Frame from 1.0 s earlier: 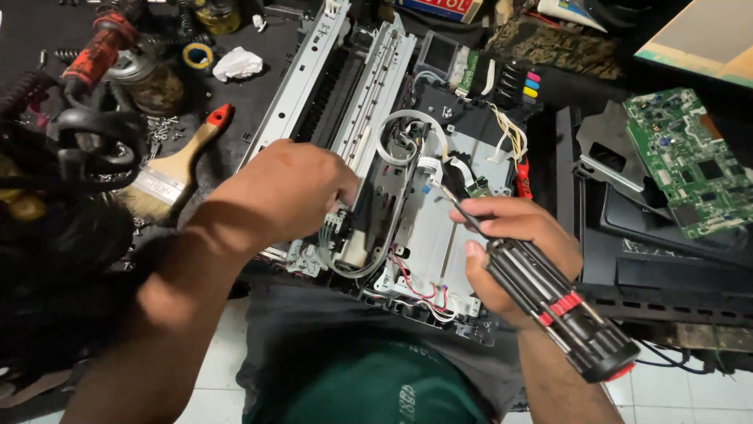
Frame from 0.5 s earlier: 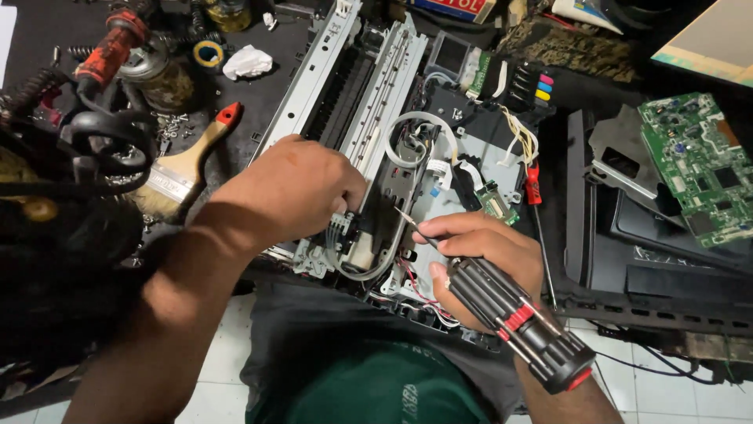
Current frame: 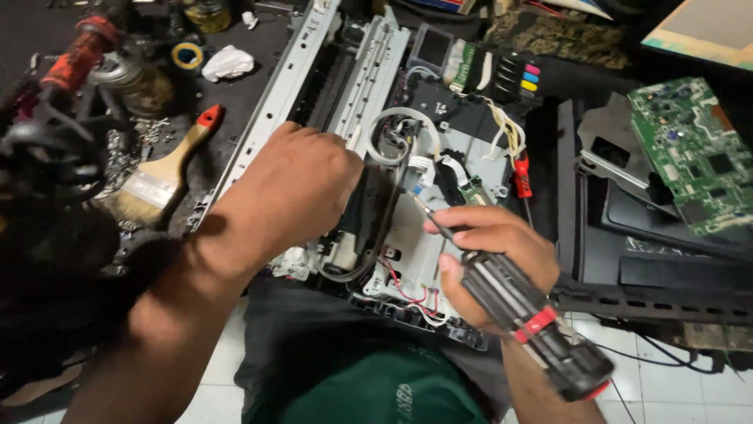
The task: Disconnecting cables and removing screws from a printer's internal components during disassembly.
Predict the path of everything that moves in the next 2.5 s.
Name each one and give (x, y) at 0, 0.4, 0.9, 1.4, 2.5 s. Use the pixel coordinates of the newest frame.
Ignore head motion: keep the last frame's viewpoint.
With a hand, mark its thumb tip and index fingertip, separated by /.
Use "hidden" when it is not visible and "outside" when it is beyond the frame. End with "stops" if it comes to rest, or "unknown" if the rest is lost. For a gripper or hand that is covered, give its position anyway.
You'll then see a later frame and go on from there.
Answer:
black and red multi-bit screwdriver: (527, 318) (651, 234) (530, 218) (539, 203) (411, 111)
left hand: (340, 184)/(341, 196) (417, 216)/(435, 232) (350, 230)/(345, 221) (312, 259)/(300, 224) (331, 252)/(301, 237)
right hand: (439, 256)/(454, 249) (548, 257)/(546, 251) (497, 268)/(505, 258) (499, 270)/(508, 256) (357, 169)/(364, 155)

